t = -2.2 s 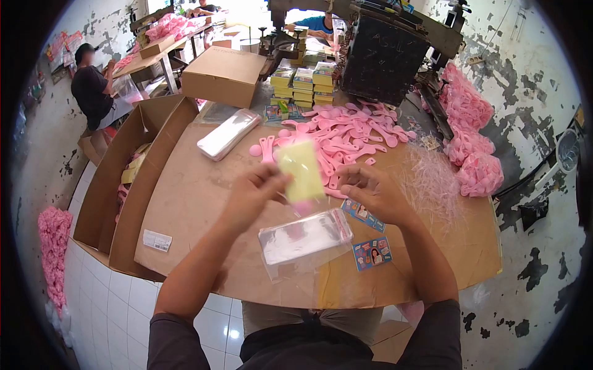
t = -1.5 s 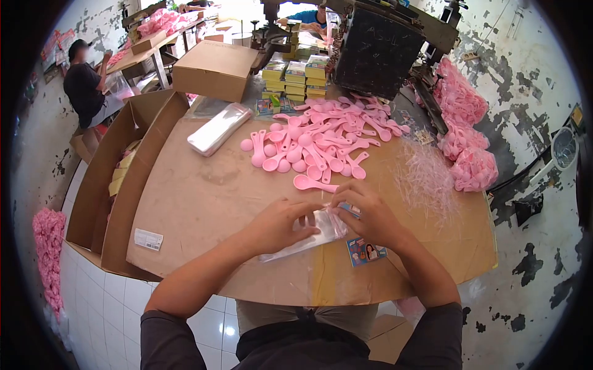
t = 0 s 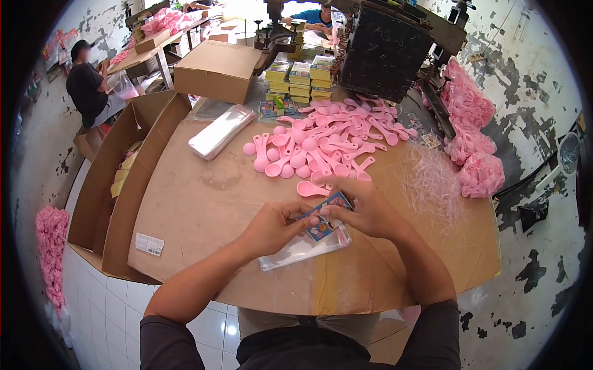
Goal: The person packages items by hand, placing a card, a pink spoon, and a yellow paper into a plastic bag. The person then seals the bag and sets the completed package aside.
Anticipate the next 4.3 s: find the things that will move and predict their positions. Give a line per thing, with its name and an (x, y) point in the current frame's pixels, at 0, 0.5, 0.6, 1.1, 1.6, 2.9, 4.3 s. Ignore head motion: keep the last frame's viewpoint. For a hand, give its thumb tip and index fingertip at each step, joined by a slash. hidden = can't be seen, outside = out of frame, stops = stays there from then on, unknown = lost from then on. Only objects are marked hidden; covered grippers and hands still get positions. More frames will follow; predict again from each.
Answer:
blue picture card with yellow back: (326, 216) (297, 216) (299, 217) (301, 215) (303, 229) (314, 233) (300, 227)
pink plastic spoon: (314, 190) (318, 191) (325, 193) (331, 191) (336, 199) (311, 252) (299, 247)
left hand: (315, 221)/(317, 216) (300, 193)/(304, 193) (300, 194)/(304, 195) (304, 199)/(307, 196) (310, 211)/(312, 207) (312, 212)/(318, 200) (300, 200)/(301, 185)
right hand: (333, 205)/(322, 190) (336, 196)/(338, 189) (336, 200)/(338, 192) (338, 199)/(334, 188) (358, 199)/(345, 190) (328, 204)/(323, 194) (454, 170)/(453, 152)

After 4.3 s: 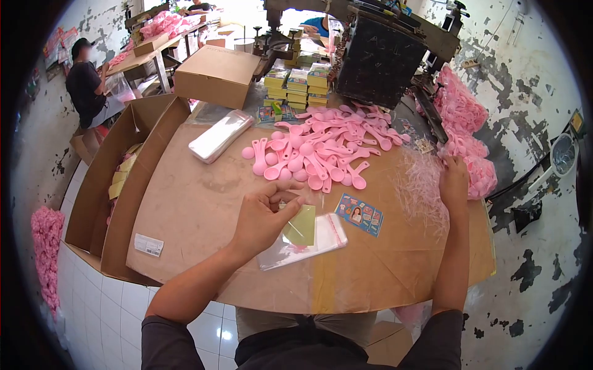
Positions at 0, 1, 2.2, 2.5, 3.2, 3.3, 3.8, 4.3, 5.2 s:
clear plastic bag: (295, 231) (315, 221) (315, 218) (312, 207) hidden hidden hidden hidden hidden
blue picture card with yellow back: (299, 226) (315, 219) (315, 215) (312, 205) hidden hidden hidden hidden hidden
pink plastic spoon: (297, 246) (315, 241) (314, 240) (316, 230) hidden hidden hidden hidden hidden
blue picture card with yellow back: (359, 214) (359, 214) (359, 214) (359, 214) (359, 214) (360, 216) (362, 200) (349, 230) (355, 195)
left hand: (299, 201)/(299, 187) (300, 200)/(304, 193) (298, 201)/(300, 194) (296, 189)/(299, 178) (268, 172)/(265, 159) (300, 212)/(294, 195) (307, 225)/(305, 214) (303, 217)/(301, 208) (307, 211)/(305, 191)
right hand: (446, 173)/(445, 156) (328, 205)/(320, 196) (330, 203)/(324, 186) (327, 209)/(321, 194) (365, 209)/(366, 192) (366, 216)/(367, 198) (374, 202)/(367, 196) (346, 235)/(340, 233) (353, 198)/(337, 181)

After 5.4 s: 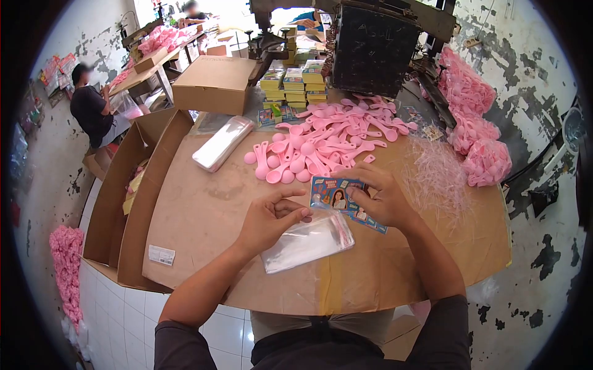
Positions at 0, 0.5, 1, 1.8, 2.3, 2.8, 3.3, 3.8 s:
clear plastic bag: (298, 236) (298, 238) (292, 232) (286, 240) (288, 240) (287, 239) (295, 228) (295, 237)
blue picture card with yellow back: (337, 194) (315, 219) (294, 222) (287, 232) (290, 233) (283, 233) (282, 226) (283, 242)
pink plastic spoon: hidden hidden (343, 172) (320, 182) (320, 183) (295, 238) (316, 214) (303, 252)
left hand: (304, 212)/(304, 195) (310, 222)/(314, 197) (304, 210)/(303, 188) (304, 210)/(306, 192) (304, 210)/(309, 195) (300, 208)/(307, 195) (306, 233)/(312, 197) (305, 220)/(312, 201)
right hand: (354, 193)/(337, 176) (328, 212)/(318, 195) (342, 177)/(340, 169) (319, 185)/(321, 142) (323, 182)/(327, 142) (318, 191)/(307, 174) (335, 204)/(330, 196) (320, 201)/(318, 191)

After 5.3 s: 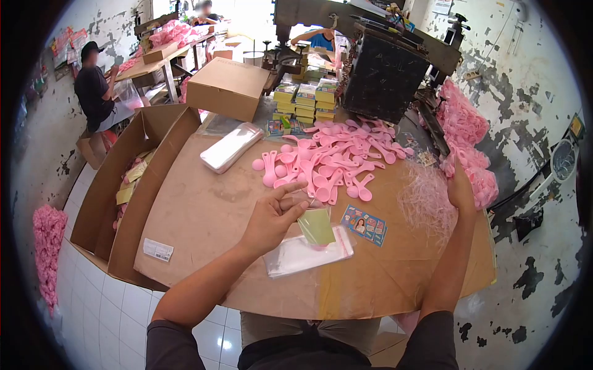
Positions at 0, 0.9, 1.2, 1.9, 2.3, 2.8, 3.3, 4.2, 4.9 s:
clear plastic bag: (315, 227) (324, 225) (322, 230) (320, 234) (321, 233) (323, 215) (316, 206) (315, 209) (318, 203)
blue picture card with yellow back: (316, 227) (324, 225) (322, 229) (320, 230) (322, 230) (323, 212) (316, 203) (315, 206) (318, 200)
left hand: (304, 202)/(307, 184) (311, 208)/(317, 203) (306, 210)/(313, 201) (302, 203)/(312, 210) (309, 211)/(313, 207) (321, 227)/(319, 200) (313, 221)/(311, 196) (312, 224)/(312, 198) (311, 213)/(312, 193)
right hand: (442, 171)/(445, 157) (334, 210)/(327, 203) (336, 208)/(329, 202) (330, 212)/(325, 210) (332, 211)/(327, 208) (340, 200)/(334, 196) (338, 218)/(334, 211) (331, 219)/(333, 216) (327, 207)/(333, 181)

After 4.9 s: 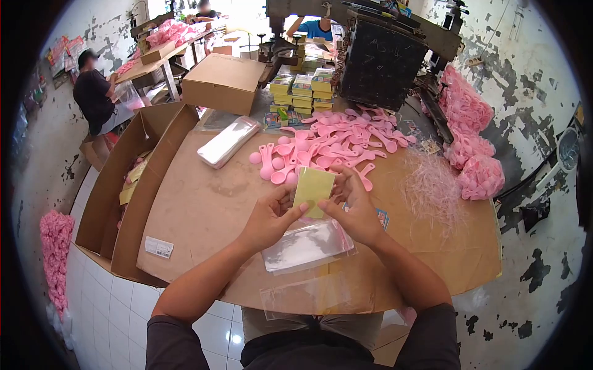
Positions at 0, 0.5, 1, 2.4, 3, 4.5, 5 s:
clear plastic bag: (313, 195) (294, 177) hidden hidden hidden hidden hidden
blue picture card with yellow back: (313, 192) (294, 173) hidden hidden hidden hidden hidden
clear plastic bag: (306, 296) (306, 296) (310, 292) (305, 242) stops
blue picture card with yellow back: (362, 218) (362, 218) (362, 218) (363, 215) (363, 212) (347, 201) (343, 197)
left hand: (306, 206)/(307, 185) (279, 183)/(284, 177) (167, 142)/(177, 139) (321, 205)/(326, 210) (319, 204)/(325, 208) (324, 212)/(328, 211) (319, 205)/(324, 205)
right hand: (322, 199)/(329, 172) (337, 200)/(334, 185) (333, 285)/(331, 276) (368, 208)/(369, 200) (368, 219)/(365, 201) (352, 217)/(344, 198) (352, 202)/(349, 187)

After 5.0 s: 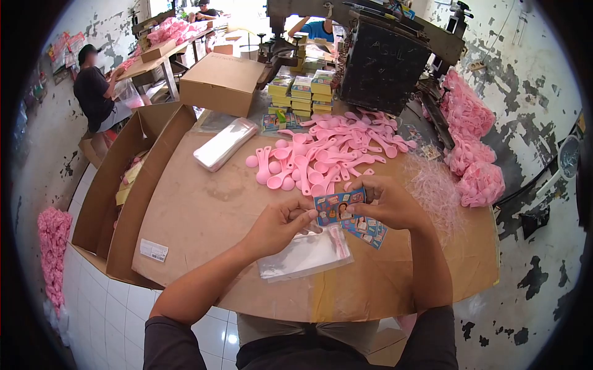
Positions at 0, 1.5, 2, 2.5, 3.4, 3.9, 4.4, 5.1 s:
clear plastic bag: (298, 248) (294, 239) (294, 240) (296, 238) (294, 236) (296, 237) (300, 242) (292, 243)
blue picture card with yellow back: (340, 206) (305, 224) (305, 225) (305, 224) (305, 220) (307, 220) (311, 229) (300, 237)
pink plastic spoon: hidden hidden hidden hidden hidden (359, 171) (332, 177) (294, 242)
left hand: (315, 214)/(320, 213) (307, 206)/(307, 198) (309, 207)/(308, 199) (307, 204)/(311, 197) (305, 200)/(308, 194) (305, 203)/(309, 198) (311, 210)/(317, 207) (307, 206)/(317, 200)
right hand: (349, 211)/(346, 196) (367, 194)/(368, 185) (400, 188)/(401, 186) (449, 165)/(446, 160) (375, 174)/(373, 164) (359, 179)/(356, 163) (332, 179)/(341, 136) (328, 188)/(318, 169)

